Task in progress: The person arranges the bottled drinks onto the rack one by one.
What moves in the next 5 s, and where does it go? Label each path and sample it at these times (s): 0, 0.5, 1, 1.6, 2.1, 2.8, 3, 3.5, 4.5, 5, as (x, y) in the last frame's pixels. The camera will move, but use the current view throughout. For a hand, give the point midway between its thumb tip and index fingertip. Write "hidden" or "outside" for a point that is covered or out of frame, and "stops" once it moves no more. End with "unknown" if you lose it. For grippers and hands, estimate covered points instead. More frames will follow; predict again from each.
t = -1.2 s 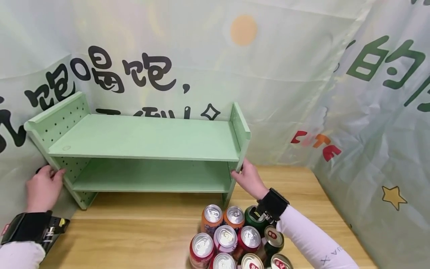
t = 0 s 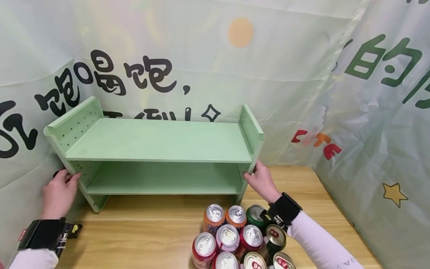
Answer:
green two-tier rack: (157, 154) (164, 154) (173, 155) (181, 155) (186, 156) (200, 158) (203, 158) (210, 158) (222, 160) (223, 160)
left hand: (76, 178) (84, 180) (92, 180) (98, 182) (106, 182) (118, 183) (122, 182) (128, 181) (144, 184) (146, 183)
right hand: (249, 166) (256, 167) (262, 170) (268, 175) (275, 176) (285, 180) (288, 180) (297, 184) (314, 186) (315, 185)

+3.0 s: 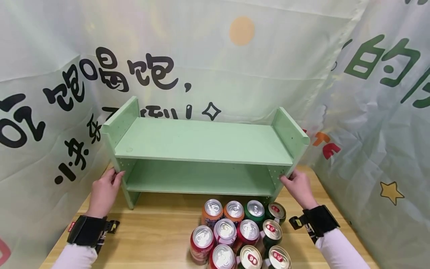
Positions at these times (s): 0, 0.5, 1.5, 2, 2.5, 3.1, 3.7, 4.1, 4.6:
green two-tier rack: (203, 154) (209, 155) (221, 157) stops
left hand: (123, 176) (130, 175) (145, 178) (146, 178) (143, 182) (175, 201) (189, 229) (202, 242) (205, 248)
right hand: (286, 178) (295, 181) (311, 183) (313, 183) (300, 190) (256, 194) (210, 225) (197, 246) (199, 247)

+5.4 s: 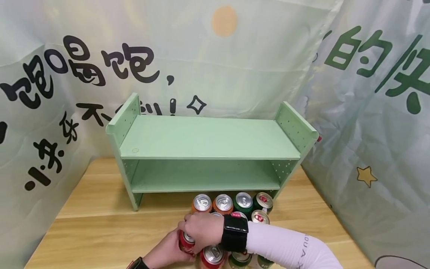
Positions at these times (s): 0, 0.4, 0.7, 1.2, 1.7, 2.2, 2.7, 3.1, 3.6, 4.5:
red Coca-Cola can: (187, 242) (185, 242) (185, 239) (186, 228) (184, 219) (186, 213) (187, 209) (192, 201) (208, 184) (255, 183)
left hand: (197, 248) (197, 247) (195, 244) (196, 236) (191, 229) (193, 223) (195, 219) (200, 213) (215, 195) (261, 191)
right hand: (190, 246) (190, 246) (189, 244) (189, 229) (188, 216) (189, 213) (192, 207) (197, 199) (214, 181) (263, 176)

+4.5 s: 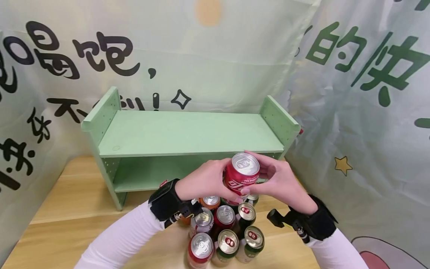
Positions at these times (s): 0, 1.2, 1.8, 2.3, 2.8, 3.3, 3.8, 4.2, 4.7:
red Coca-Cola can: (241, 177) (249, 136) (244, 131) (244, 128) (244, 127) (246, 121) (250, 116) (251, 113) (250, 108)
left hand: (247, 185) (253, 138) (247, 125) (249, 124) (249, 124) (249, 120) (254, 115) (254, 111) (254, 106)
right hand: (248, 171) (258, 129) (250, 122) (249, 119) (249, 118) (251, 113) (255, 108) (257, 104) (256, 99)

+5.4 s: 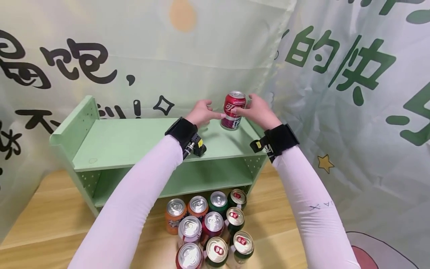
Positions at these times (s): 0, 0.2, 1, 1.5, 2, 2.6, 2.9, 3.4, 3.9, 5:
red Coca-Cola can: (189, 258) (189, 258) (189, 258) (189, 258) (189, 258) (189, 258) (185, 260) (186, 259) (182, 266) (181, 247)
left hand: (221, 108) (221, 111) (210, 141) (191, 180) (183, 215) (178, 240) (180, 249) (188, 261) outside (187, 252)
right hand: (244, 102) (241, 105) (215, 143) (209, 174) (197, 204) (184, 248) (186, 254) (188, 259) (183, 266) (179, 244)

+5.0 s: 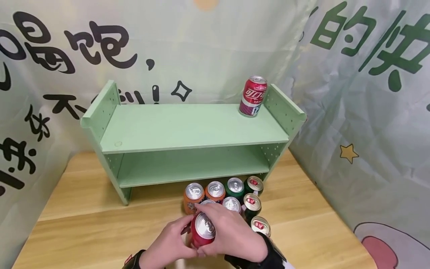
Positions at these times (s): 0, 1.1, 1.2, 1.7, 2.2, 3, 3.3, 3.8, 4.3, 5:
red Coca-Cola can: (203, 231) (207, 181) (210, 174) (223, 142) (240, 125) (256, 121) (262, 120) (265, 115) stops
left hand: (207, 236) (211, 187) (214, 181) (227, 148) (243, 129) (258, 120) (264, 119) (267, 119) (259, 119) (245, 137)
right hand: (200, 228) (212, 180) (216, 173) (230, 139) (244, 120) (260, 117) (268, 115) (270, 112) (270, 114) (257, 147)

